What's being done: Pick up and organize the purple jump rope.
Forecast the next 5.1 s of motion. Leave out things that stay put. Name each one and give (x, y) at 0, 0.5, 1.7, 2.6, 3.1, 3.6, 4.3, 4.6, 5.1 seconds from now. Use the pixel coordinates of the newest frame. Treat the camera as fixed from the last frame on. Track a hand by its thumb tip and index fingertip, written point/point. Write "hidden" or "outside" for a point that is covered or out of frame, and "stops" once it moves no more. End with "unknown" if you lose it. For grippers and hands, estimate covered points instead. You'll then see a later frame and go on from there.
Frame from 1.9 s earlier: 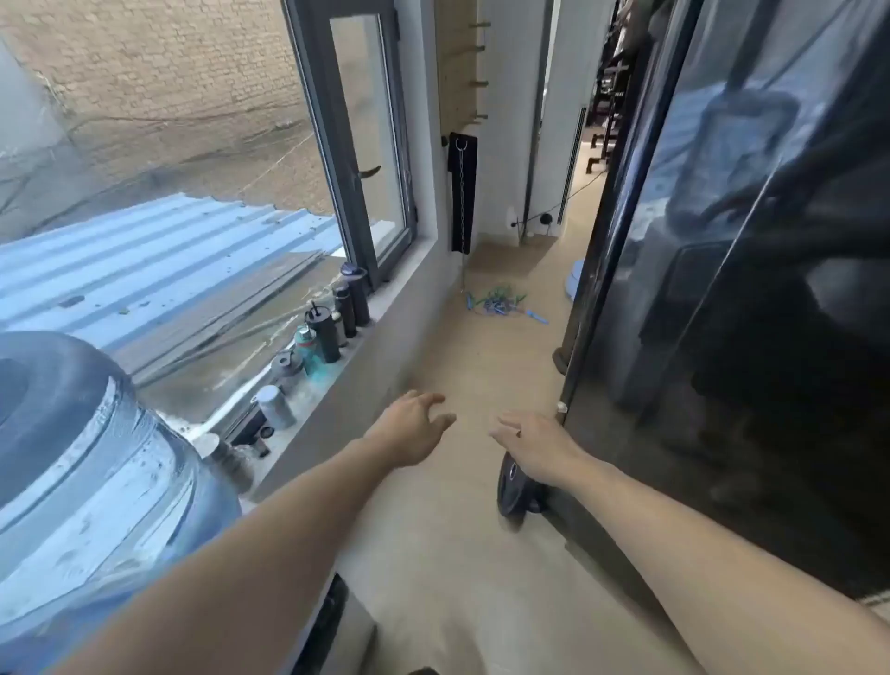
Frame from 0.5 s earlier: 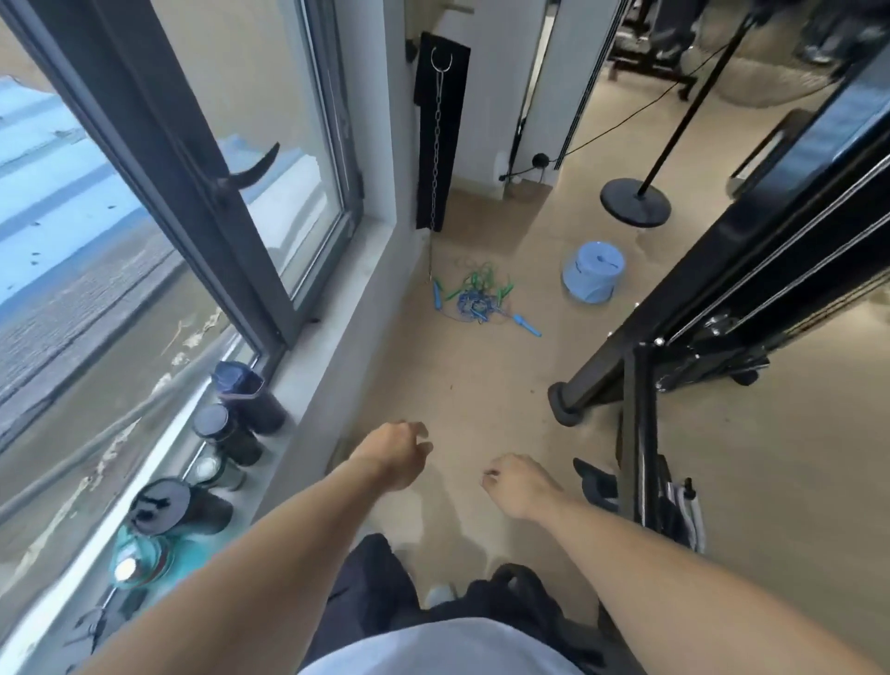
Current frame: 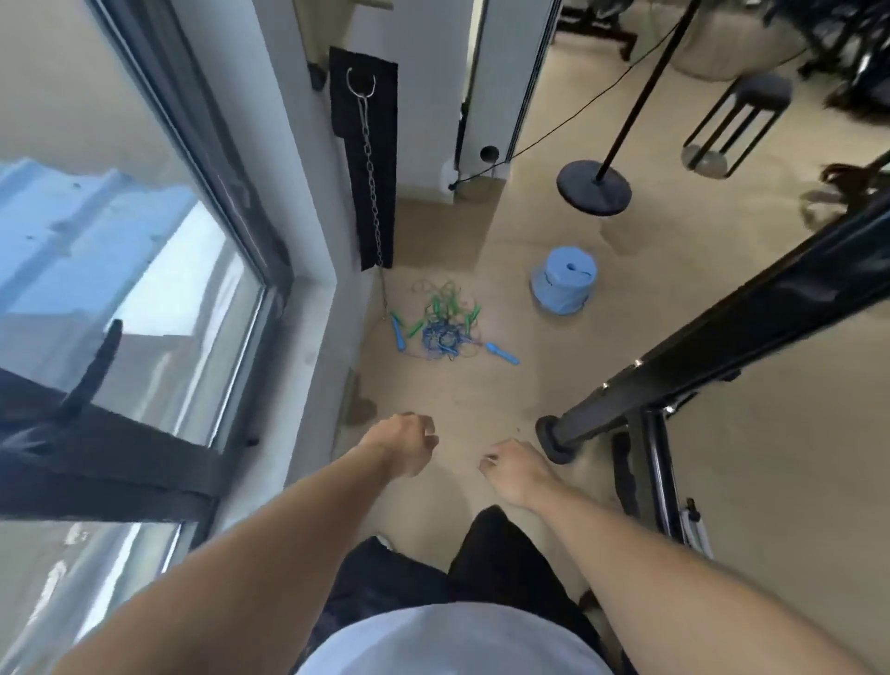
left hand: (434, 435)/(432, 435) (495, 276)/(486, 279) (558, 154)/(546, 160) (560, 121)/(548, 129) (509, 140)/(495, 151) (521, 140)/(519, 156) (535, 232)/(527, 242) (530, 283)/(524, 295) (502, 304)/(492, 319)
right hand: (485, 465)/(493, 480) (532, 312)/(534, 323) (606, 167)/(609, 166) (598, 106)/(589, 110) (524, 100)/(509, 107) (511, 121)/(515, 130) (514, 216)/(505, 226) (507, 271)/(498, 282) (495, 334)/(490, 343)

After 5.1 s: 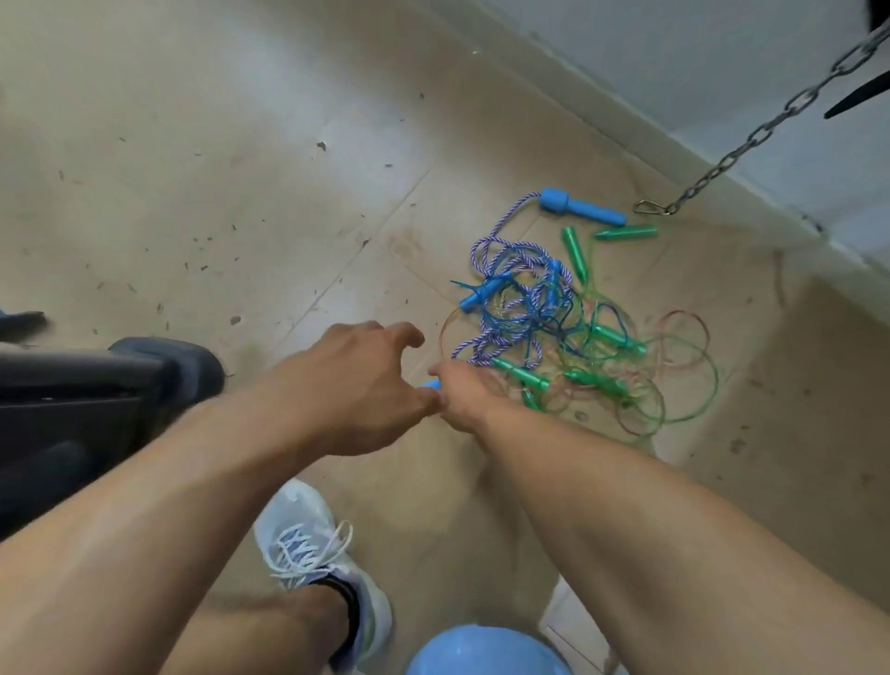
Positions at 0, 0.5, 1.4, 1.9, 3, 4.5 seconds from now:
purple jump rope with blue handles: (506, 299) (513, 303) (682, 282) (556, 327) (580, 244) (575, 309)
left hand: (448, 382)/(428, 328) (488, 372)/(486, 326) unknown
right hand: (442, 401)/(433, 379) (453, 383)/(464, 362) outside/(888, 382) (695, 256)/(642, 254) (653, 358)/(627, 359) (782, 244)/(777, 184)

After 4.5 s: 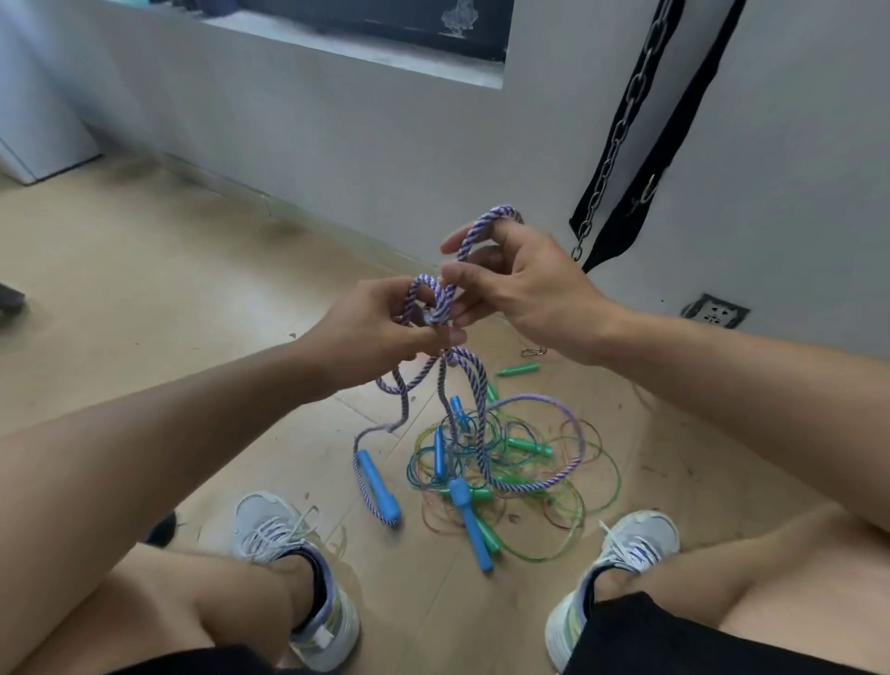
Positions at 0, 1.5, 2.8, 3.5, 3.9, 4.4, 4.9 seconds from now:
purple jump rope with blue handles: (442, 365) (444, 425) (440, 400) (422, 368) (443, 422) (426, 409) (417, 374)
left hand: (460, 335)/(453, 316) (371, 360)/(376, 313) (467, 363)/(417, 385) (316, 310)/(306, 318) (460, 391)/(435, 403) (433, 362)/(399, 378) (290, 381)/(271, 372)
right hand: (449, 268)/(447, 255) (434, 344)/(447, 361) (435, 323)/(452, 344) (500, 364)/(507, 378) (443, 373)/(451, 383) (452, 362)/(462, 395) (493, 372)/(516, 402)

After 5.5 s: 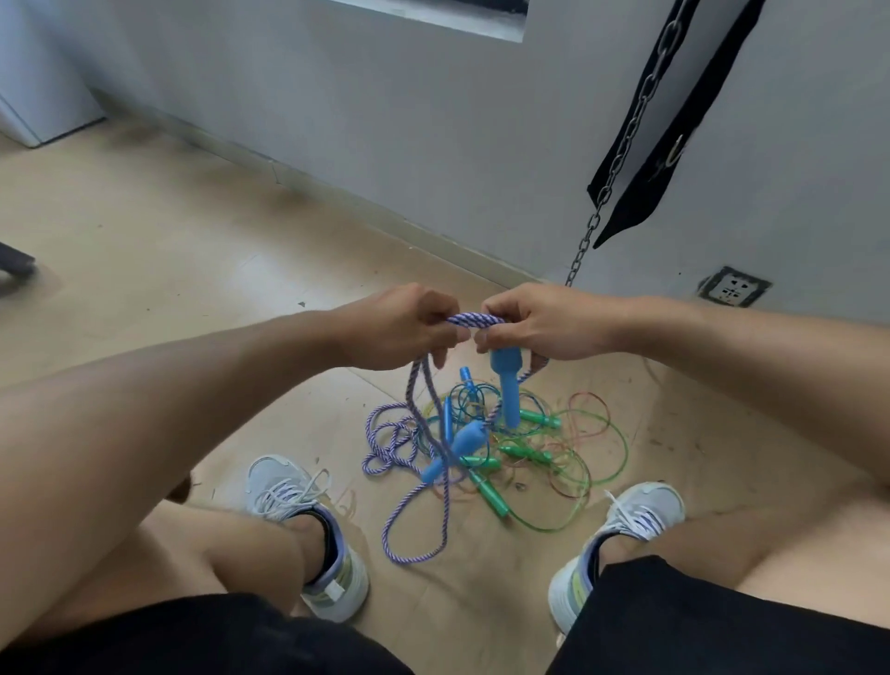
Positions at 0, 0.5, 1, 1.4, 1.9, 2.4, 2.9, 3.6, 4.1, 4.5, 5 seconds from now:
purple jump rope with blue handles: (452, 390) (443, 362) (445, 338) (471, 371) (449, 354) (449, 378) (461, 336) (465, 308) (427, 217) (432, 303) (483, 329)
left hand: (466, 329)/(446, 345) (455, 292)/(414, 315) (354, 284)/(323, 301) (504, 374)/(479, 370) (463, 364)/(462, 355) (424, 406)/(439, 401) (440, 332)/(430, 296) (416, 295)/(410, 289) (397, 254)/(373, 265) (394, 306)/(392, 299) (463, 367)/(422, 308)
right hand: (473, 338)/(482, 347) (488, 334)/(500, 337) (536, 346)/(555, 359) (470, 275)/(486, 303) (493, 250)/(489, 291) (440, 314)/(446, 323) (469, 264)/(489, 292) (498, 227)/(479, 275) (507, 266)/(503, 284) (404, 328)/(429, 334) (473, 260)/(503, 289)

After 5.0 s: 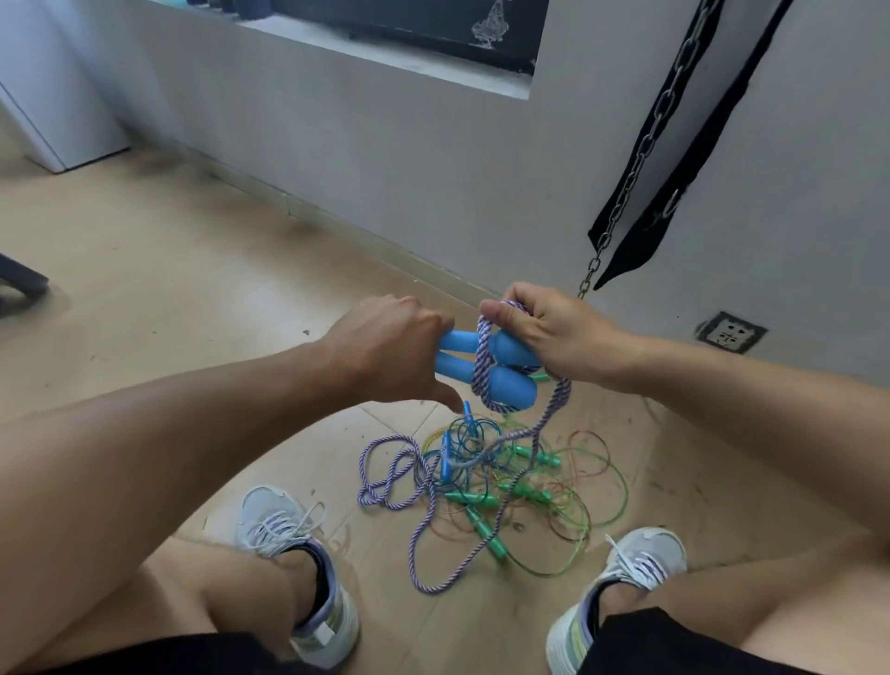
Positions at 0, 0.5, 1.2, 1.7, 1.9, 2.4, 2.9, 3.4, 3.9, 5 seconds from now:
purple jump rope with blue handles: (487, 369) (500, 363) (492, 366) (490, 365) (486, 369) (481, 428) (515, 350) (429, 326) (427, 289) (401, 310)
left hand: (466, 405)/(428, 346) (475, 383)/(444, 352) (509, 358)/(450, 396) (501, 357)/(444, 380) (493, 366)/(430, 387) (479, 436)/(414, 418) (523, 373)/(461, 372) (400, 365)/(392, 351) (393, 324)/(381, 320) (393, 279)/(365, 344)
right hand: (479, 303)/(508, 330) (491, 285)/(507, 318) (474, 291)/(499, 320) (478, 288)/(502, 316) (470, 296)/(494, 325) (523, 402)/(477, 369) (511, 366)/(494, 349) (447, 390)/(483, 415) (461, 319)/(487, 229) (449, 377)/(473, 382)

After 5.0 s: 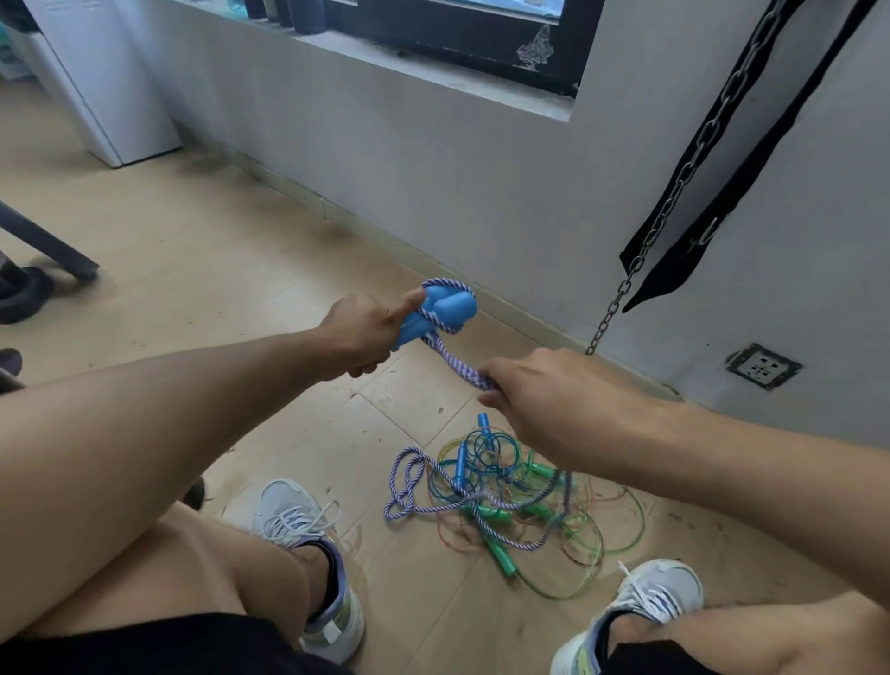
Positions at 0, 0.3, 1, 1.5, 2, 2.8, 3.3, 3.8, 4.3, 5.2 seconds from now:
purple jump rope with blue handles: (434, 320) (461, 345) (519, 390) (454, 324) (515, 381) (500, 407) (526, 352) (445, 303) (506, 356) (467, 341)
left hand: (428, 289)/(395, 350) (468, 317)/(413, 353) (523, 373)/(453, 360) (444, 275)/(410, 324) (495, 305)/(457, 349) (494, 334)/(453, 370) (492, 268)/(475, 338) (402, 256)/(396, 287) (493, 284)/(454, 328) (451, 281)/(422, 329)
right hand: (478, 389)/(500, 396) (474, 362)/(494, 361) (521, 343)/(509, 338) (470, 391)/(483, 412) (518, 319)/(531, 354) (495, 380)/(518, 364) (525, 329)/(516, 327) (432, 367)/(444, 400) (516, 290)/(527, 313) (477, 318)/(507, 337)

